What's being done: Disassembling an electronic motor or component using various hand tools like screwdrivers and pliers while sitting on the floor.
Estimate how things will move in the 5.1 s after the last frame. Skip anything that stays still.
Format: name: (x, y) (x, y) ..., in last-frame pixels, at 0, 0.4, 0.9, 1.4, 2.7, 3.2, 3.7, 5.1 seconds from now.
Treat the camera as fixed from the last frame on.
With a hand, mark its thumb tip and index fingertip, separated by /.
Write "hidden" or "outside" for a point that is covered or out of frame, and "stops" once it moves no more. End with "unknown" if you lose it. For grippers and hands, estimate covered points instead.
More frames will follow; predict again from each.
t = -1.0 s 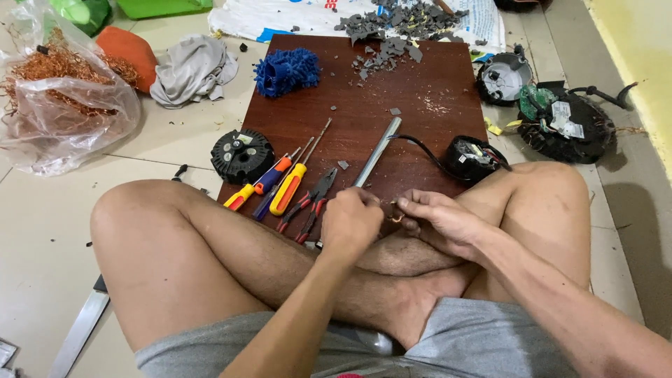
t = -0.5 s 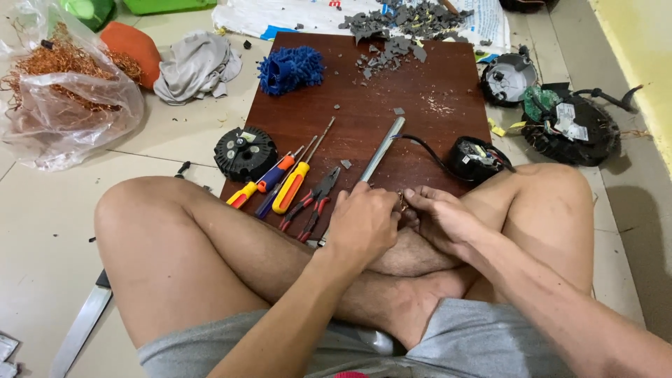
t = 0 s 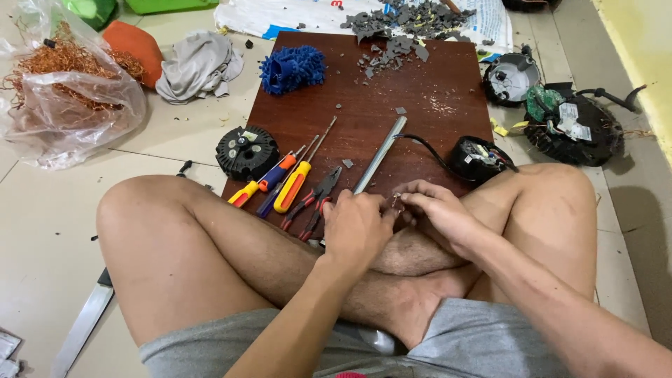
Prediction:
left hand: (390, 214)/(386, 213) (386, 217)/(381, 217) (386, 204)/(382, 203) (385, 196)/(382, 195) (388, 204)/(387, 212) (390, 206)/(386, 208) (380, 192)/(377, 197) (384, 210)/(384, 210)
right hand: (401, 194)/(396, 191) (394, 205)/(388, 198) (399, 183)/(395, 185) (396, 194)/(390, 201) (399, 196)/(398, 197) (395, 193)/(396, 198) (395, 196)/(397, 200) (394, 194)/(403, 206)

